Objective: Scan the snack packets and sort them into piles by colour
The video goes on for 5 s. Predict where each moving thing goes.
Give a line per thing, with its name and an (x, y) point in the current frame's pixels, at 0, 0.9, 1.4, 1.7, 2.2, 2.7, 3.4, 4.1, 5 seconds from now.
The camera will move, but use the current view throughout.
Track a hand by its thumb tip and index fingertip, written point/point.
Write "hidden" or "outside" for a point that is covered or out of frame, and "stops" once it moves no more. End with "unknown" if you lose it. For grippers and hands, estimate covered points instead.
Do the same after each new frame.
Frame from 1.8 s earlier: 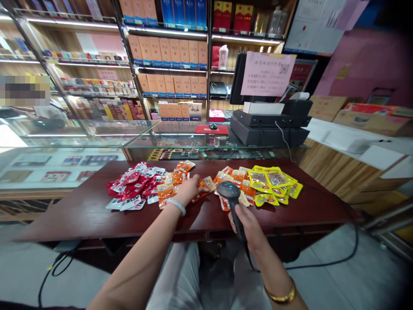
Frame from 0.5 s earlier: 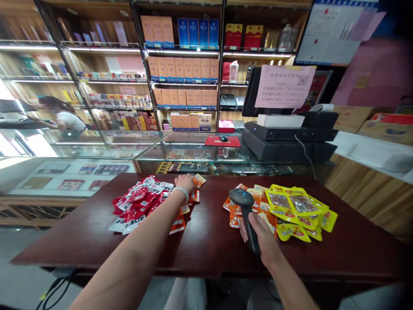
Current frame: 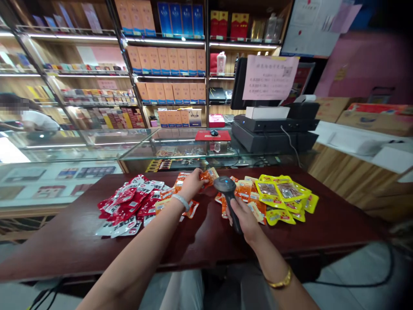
black handheld barcode scanner: (227, 192) (233, 209) (225, 218) (224, 220) (243, 215) (229, 214) (230, 199) (226, 197) (241, 202)
orange snack packet: hidden (191, 210) (205, 196) (210, 191) (232, 185) hidden hidden hidden hidden
orange snack packet: hidden (183, 180) (183, 180) (183, 180) (183, 180) (188, 186) (213, 187) hidden hidden
orange snack packet: hidden hidden hidden hidden hidden hidden (186, 182) (197, 188) (219, 188)
left hand: (205, 180)/(202, 175) (185, 214)/(186, 199) (200, 195)/(199, 196) (205, 190)/(206, 192) (228, 185)/(224, 176) (190, 193)/(180, 186) (215, 193)/(211, 185) (195, 188)/(198, 183) (219, 195)/(214, 184)
right hand: (232, 199)/(228, 205) (238, 217)/(235, 226) (230, 227)/(228, 234) (228, 229)/(227, 236) (247, 224)/(241, 229) (234, 224)/(229, 227) (234, 203)/(232, 212) (230, 204)/(227, 210) (244, 209)/(241, 215)

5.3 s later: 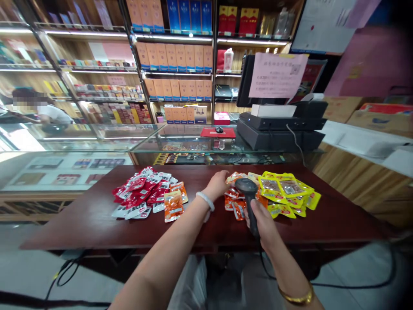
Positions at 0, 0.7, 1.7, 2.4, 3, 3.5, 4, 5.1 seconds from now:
black handheld barcode scanner: (248, 194) (212, 208) (266, 206) (224, 213) (237, 218) (231, 213) (241, 204) (166, 184)
orange snack packet: (173, 206) (164, 213) (261, 182) hidden hidden hidden hidden hidden
orange snack packet: (180, 190) (180, 190) (180, 190) (180, 190) (201, 202) (210, 204) (220, 189) hidden
left hand: (232, 186)/(229, 175) (177, 210)/(163, 210) (246, 191)/(241, 181) (199, 216)/(191, 200) (204, 215)/(196, 196) (205, 213)/(202, 209) (217, 196)/(215, 195) (143, 185)/(130, 185)
right hand: (251, 199)/(248, 208) (216, 216)/(214, 224) (269, 213)/(261, 220) (227, 223)/(223, 220) (242, 229)/(236, 226) (235, 223)/(229, 222) (246, 214)/(240, 220) (169, 183)/(172, 193)

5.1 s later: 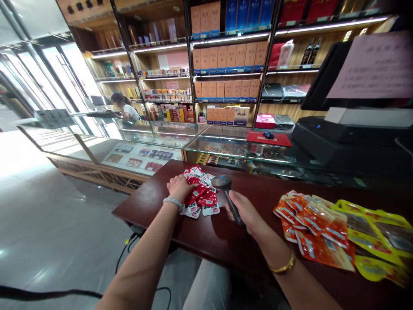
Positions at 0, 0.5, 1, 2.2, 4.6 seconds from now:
black handheld barcode scanner: (225, 189) (240, 191) (273, 183) (271, 189) (268, 193)
red and white snack packet: (192, 178) (210, 179) (247, 176) (268, 196) hidden
left hand: (195, 182)/(184, 180) (205, 173)/(204, 175) (234, 173)/(234, 173) (251, 192)/(241, 178) (238, 174)/(233, 169)
right hand: (230, 191)/(229, 201) (246, 192)/(244, 201) (281, 185)/(280, 196) (279, 191)/(277, 200) (279, 196)/(274, 202)

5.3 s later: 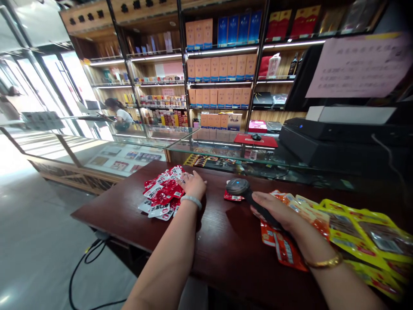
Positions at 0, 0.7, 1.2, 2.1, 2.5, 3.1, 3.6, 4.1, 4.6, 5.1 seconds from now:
black handheld barcode scanner: (243, 190) (243, 191) (246, 188) (243, 192) (245, 191) (251, 185) (252, 183) (247, 188) (254, 188) (261, 207)
red and white snack packet: hidden (205, 189) (212, 179) (220, 178) (224, 177) (214, 181) (245, 206) stops
red and white snack packet: hidden hidden hidden hidden hidden hidden (203, 189) (204, 189) (217, 176) (226, 181)
left hand: (206, 182)/(196, 173) (206, 174)/(207, 178) (205, 163)/(207, 168) unknown
right hand: (252, 193)/(252, 204) (252, 193)/(250, 202) (256, 191)/(256, 201) (256, 195)/(257, 208) (256, 194)/(257, 207) (261, 189)/(263, 204) (263, 187)/(265, 202) (258, 191)/(258, 204) (266, 191)/(266, 208) (273, 216)/(272, 230)

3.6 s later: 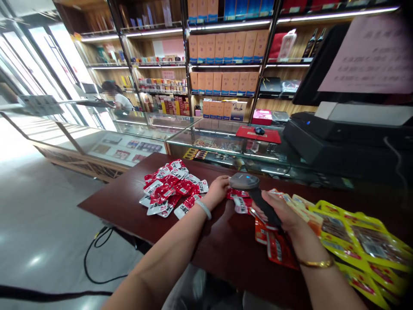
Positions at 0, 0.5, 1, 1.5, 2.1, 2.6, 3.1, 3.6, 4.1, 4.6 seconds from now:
black handheld barcode scanner: (250, 186) (244, 190) (250, 194) (255, 214) (233, 231) (246, 224) (244, 226) (246, 227) (238, 233) (247, 229)
red and white snack packet: (201, 187) (202, 187) (215, 176) (224, 183) (235, 191) (235, 191) (235, 191) (235, 191) (235, 191) hidden
red and white snack packet: (186, 207) (186, 207) (186, 207) (188, 210) (190, 216) (213, 225) (213, 233) stops
red and white snack packet: hidden hidden hidden hidden hidden (190, 189) (190, 189) (195, 192) (209, 189) (229, 194)
left hand: (235, 185)/(233, 183) (202, 191)/(201, 182) (220, 169)/(214, 168) unknown
right hand: (260, 192)/(261, 206) (255, 195)/(254, 207) (262, 200)/(261, 214) (267, 226)/(264, 235) (242, 247)/(236, 240) (256, 239)/(253, 251) (251, 237)/(251, 248) (255, 242)/(253, 251) (249, 248)/(241, 246) (257, 245)/(254, 254)

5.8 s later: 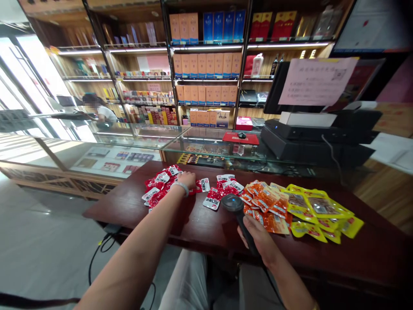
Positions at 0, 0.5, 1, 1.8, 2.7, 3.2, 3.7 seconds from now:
black handheld barcode scanner: (236, 208) (232, 202) (235, 205) (236, 206) (233, 203) (238, 202) (220, 208)
red and white snack packet: (201, 185) (215, 183) (216, 181) (224, 182) hidden hidden hidden
red and white snack packet: hidden (186, 190) (186, 190) (186, 190) (212, 192) (216, 184) hidden
left hand: (199, 187)/(196, 180) (209, 181)/(209, 181) (211, 184)/(210, 185) (213, 190)/(210, 184) (208, 192)/(206, 188) (218, 184)/(210, 179) (179, 207)/(170, 197)
right hand: (243, 216)/(241, 224) (239, 209)/(238, 219) (242, 213)/(242, 225) (244, 213)/(243, 224) (241, 211)/(236, 217) (245, 210)/(244, 222) (226, 215)/(223, 219)

